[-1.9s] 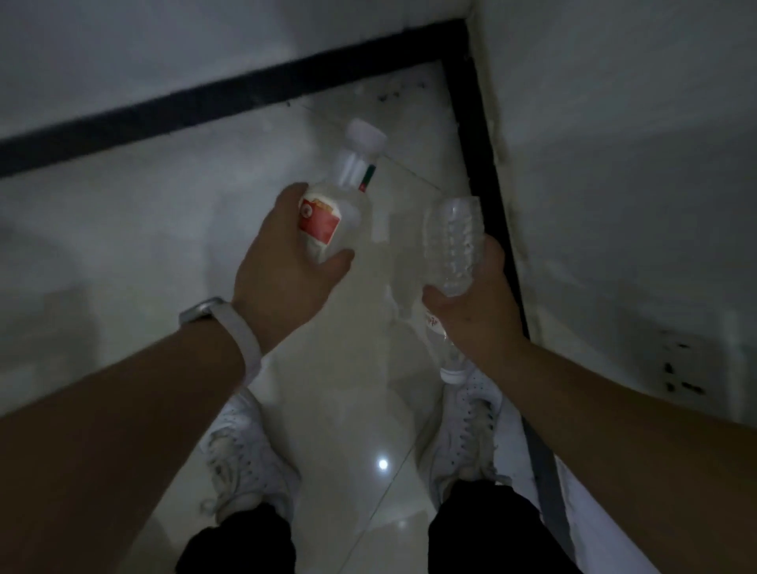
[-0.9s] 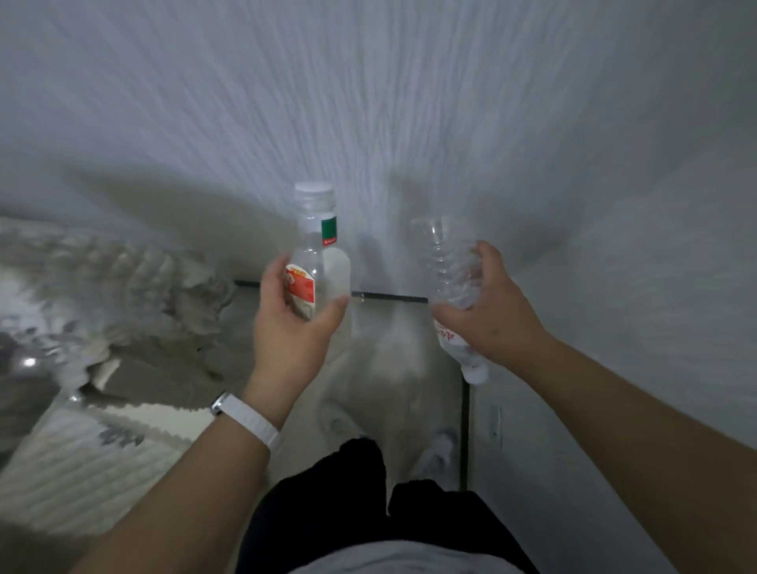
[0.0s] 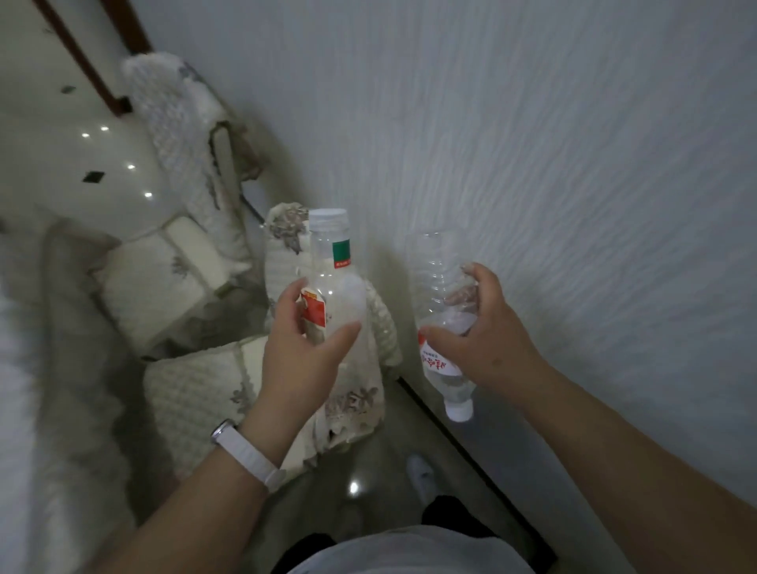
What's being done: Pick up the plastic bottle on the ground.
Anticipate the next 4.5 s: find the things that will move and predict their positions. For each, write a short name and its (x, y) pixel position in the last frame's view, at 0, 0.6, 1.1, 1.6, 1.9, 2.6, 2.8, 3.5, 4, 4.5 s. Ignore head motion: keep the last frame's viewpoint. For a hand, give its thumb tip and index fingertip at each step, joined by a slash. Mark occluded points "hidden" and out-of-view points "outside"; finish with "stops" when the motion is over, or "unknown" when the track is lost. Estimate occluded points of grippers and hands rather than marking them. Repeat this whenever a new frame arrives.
clear bottle with red and green labels: (335, 302) (77, 566) hidden hidden hidden hidden hidden hidden hidden hidden
clear ribbed water bottle: (446, 320) (223, 409) outside hidden hidden hidden hidden hidden hidden hidden
left hand: (353, 325)/(314, 281) (133, 549)/outside unknown
right hand: (421, 328)/(456, 263) (199, 443)/(180, 345) outside unknown

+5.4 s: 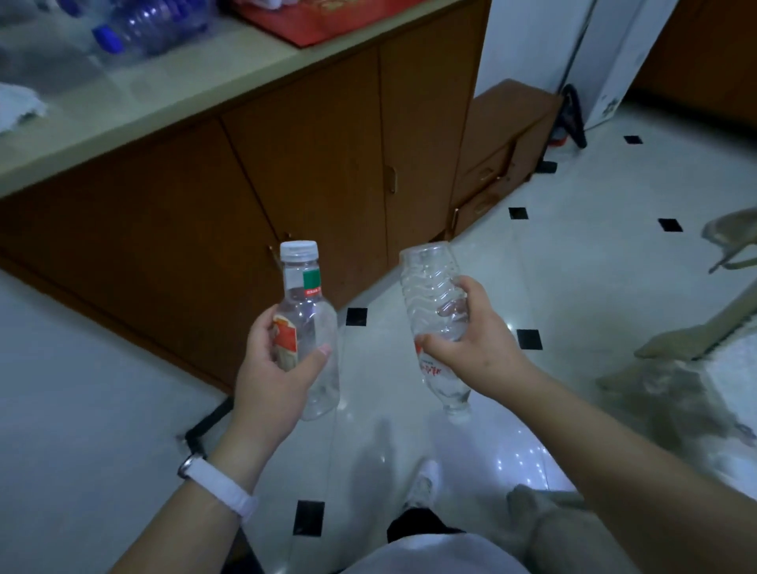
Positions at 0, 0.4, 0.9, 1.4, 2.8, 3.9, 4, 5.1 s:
clear bottle with red and green labels: (306, 330) (418, 199) (492, 122) (560, 79) outside outside outside outside
clear ribbed water bottle: (436, 328) (518, 221) (577, 148) (617, 113) outside outside outside outside
left hand: (325, 348)/(290, 303) (431, 218)/(408, 173) (501, 136)/(494, 110) (562, 86)/(564, 74) outside outside outside outside
right hand: (418, 334)/(448, 274) (502, 223)/(537, 182) (560, 146)/(607, 122) (601, 109)/(652, 98) outside outside outside outside

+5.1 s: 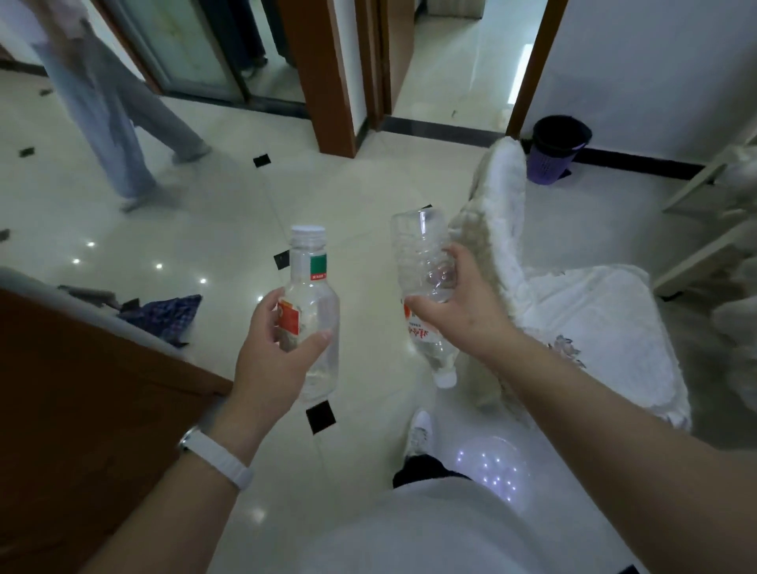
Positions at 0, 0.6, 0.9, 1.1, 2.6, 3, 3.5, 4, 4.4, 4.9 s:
clear bottle with red and green labels: (310, 312) (391, 146) (384, 95) (364, 57) outside outside outside (614, 23) (584, 85) (566, 127)
clear ribbed water bottle: (427, 296) (478, 169) (462, 112) (431, 66) outside outside outside (640, 31) (610, 86) (580, 126)
left hand: (325, 330)/(294, 288) (398, 172)/(387, 129) (391, 114)/(382, 79) (370, 70)/(361, 46) outside outside outside (614, 26)/(609, 20) (584, 89)/(584, 82) (564, 124)/(564, 119)
right hand: (405, 299)/(435, 245) (464, 155)/(499, 124) (445, 98)/(482, 74) (413, 54)/(450, 31) outside outside outside (634, 28)/(654, 29) (605, 82)/(621, 87) (575, 122)/(587, 130)

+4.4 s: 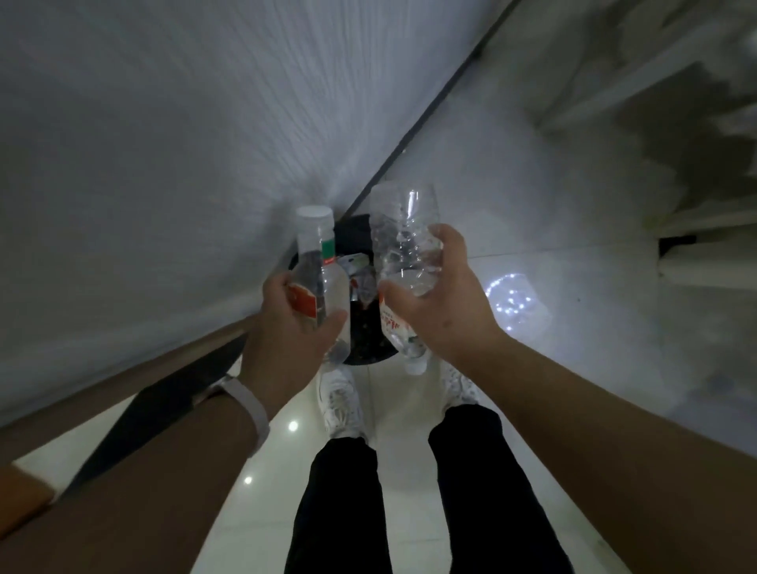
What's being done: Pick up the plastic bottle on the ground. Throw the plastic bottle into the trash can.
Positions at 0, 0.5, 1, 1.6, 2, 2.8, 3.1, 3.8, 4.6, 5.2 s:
clear bottle with red and green labels: (319, 288) (370, 272) stops
clear ribbed water bottle: (407, 270) (376, 263) (390, 278) stops
left hand: (343, 310)/(296, 271) (344, 291)/(313, 262) (358, 312)/(348, 279) unknown
right hand: (385, 283)/(424, 231) (364, 281)/(389, 250) (417, 300)/(430, 275) unknown

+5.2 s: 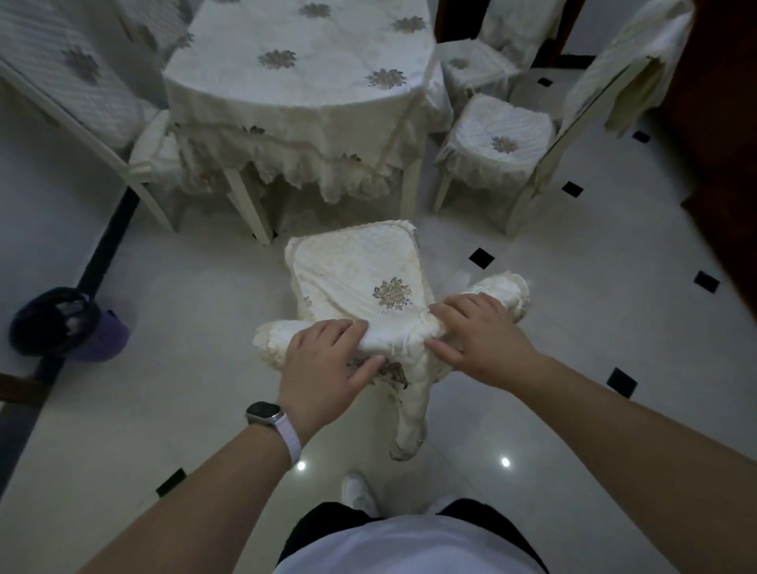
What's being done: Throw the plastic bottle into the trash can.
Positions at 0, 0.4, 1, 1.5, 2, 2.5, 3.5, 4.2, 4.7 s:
dining chair with cream quilted cover: (378, 320) (379, 321) (369, 301) (357, 271) (335, 236) (324, 222) (309, 187) (313, 209) (308, 210)
left hand: (377, 355)/(360, 328) (381, 348)/(358, 331) (375, 298)/(350, 293) (337, 222)/(319, 215) (277, 148)/(269, 154) (259, 136)/(251, 139) (252, 87)/(247, 94) (252, 124)/(250, 127) (246, 137)/(245, 135)
right hand: (430, 340)/(437, 313) (425, 343)/(434, 314) (420, 292)/(433, 277) (383, 213)/(407, 206) (324, 152)/(348, 152) (298, 136)/(325, 136) (282, 87)/(307, 94) (286, 130)/(311, 129) (279, 143)/(302, 140)

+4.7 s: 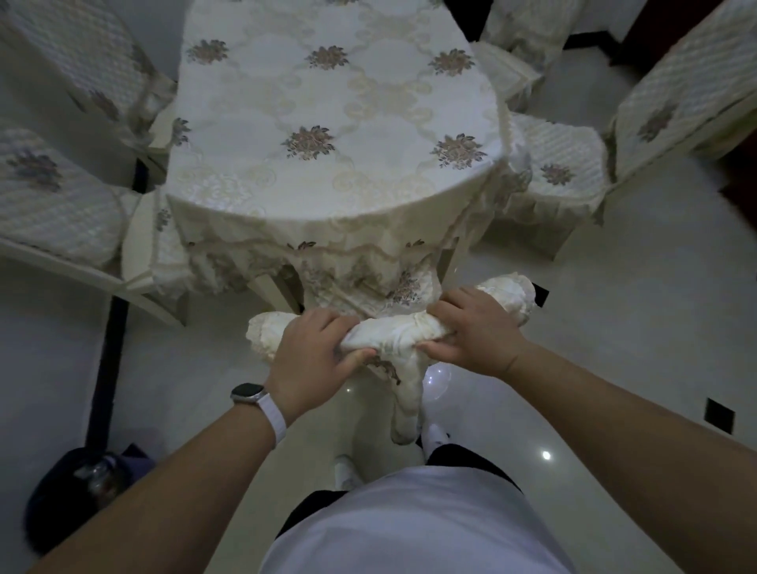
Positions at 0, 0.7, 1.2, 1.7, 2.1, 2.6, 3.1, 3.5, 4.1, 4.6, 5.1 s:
dining chair with cream quilted cover and partly bare seat: (89, 225) (89, 225) (89, 225) (89, 225) (89, 225) (89, 225) (89, 225) (89, 225) (78, 206) (86, 200) (116, 186)
left hand: (372, 348)/(353, 327) (288, 353)/(265, 335) (7, 425)/outside outside outside outside outside outside outside outside outside
right hand: (417, 341)/(435, 317) (349, 334)/(345, 306) (103, 386)/(114, 347) outside outside outside outside outside outside outside outside

